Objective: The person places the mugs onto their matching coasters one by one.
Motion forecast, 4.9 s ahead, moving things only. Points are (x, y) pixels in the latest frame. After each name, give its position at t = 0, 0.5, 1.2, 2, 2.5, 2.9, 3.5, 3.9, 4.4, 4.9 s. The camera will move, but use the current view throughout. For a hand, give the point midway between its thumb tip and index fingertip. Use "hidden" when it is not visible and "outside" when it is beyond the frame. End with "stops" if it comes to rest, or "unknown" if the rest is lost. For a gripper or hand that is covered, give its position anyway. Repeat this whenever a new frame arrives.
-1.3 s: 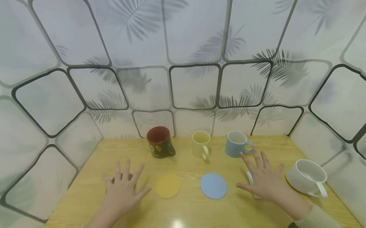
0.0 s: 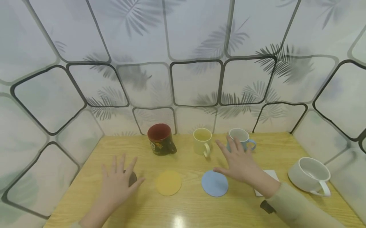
left hand: (141, 167) (135, 167) (128, 168) (122, 175) (116, 181) (114, 183) (114, 186) stops
right hand: (214, 153) (204, 151) (192, 150) (179, 151) (176, 153) (176, 153) (173, 152) (173, 151) (168, 149) (167, 148)

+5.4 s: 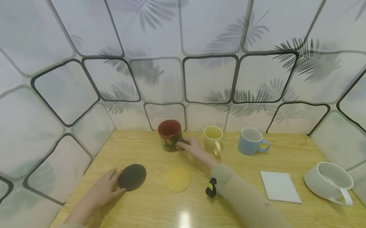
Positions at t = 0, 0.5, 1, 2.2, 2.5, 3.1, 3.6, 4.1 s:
black patterned mug with red interior: (170, 135) (170, 136) (170, 137) (170, 141) (166, 143) (154, 145) (147, 150) (140, 156)
right hand: (177, 144) (177, 147) (175, 150) (166, 152) (165, 152) (154, 160) (144, 168) (136, 174)

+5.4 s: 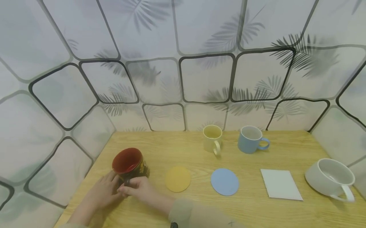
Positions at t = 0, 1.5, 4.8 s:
right hand: (121, 190) (118, 193) (114, 194)

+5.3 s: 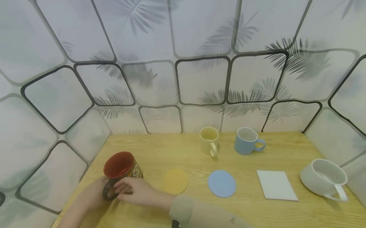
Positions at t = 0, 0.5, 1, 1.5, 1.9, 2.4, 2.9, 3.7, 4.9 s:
left hand: (118, 186) (108, 174) (106, 168) (108, 161) (118, 159) (130, 161) (141, 165) (155, 170) (162, 176)
right hand: (117, 192) (127, 185) (139, 173) (153, 160) (164, 154) (174, 148) (183, 142) (197, 136) (219, 136)

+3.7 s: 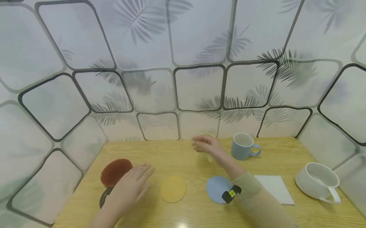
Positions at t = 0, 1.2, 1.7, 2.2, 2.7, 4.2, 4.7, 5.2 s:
left hand: (154, 175) (161, 182) (161, 183) (162, 184) (163, 186) stops
right hand: (194, 141) (216, 141) (220, 145) (218, 151) (215, 153) (208, 155) (208, 155) (207, 157)

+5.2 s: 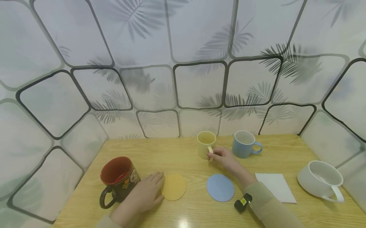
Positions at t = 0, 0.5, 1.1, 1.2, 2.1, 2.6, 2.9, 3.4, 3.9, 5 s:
pale yellow mug: (206, 144) (205, 146) (204, 149) (204, 149) (203, 154) (200, 157) (196, 159) (190, 165) (184, 170) (174, 176)
right hand: (208, 156) (207, 157) (206, 159) (206, 159) (203, 166) (197, 170) (193, 173) (186, 179) (179, 185) (168, 193)

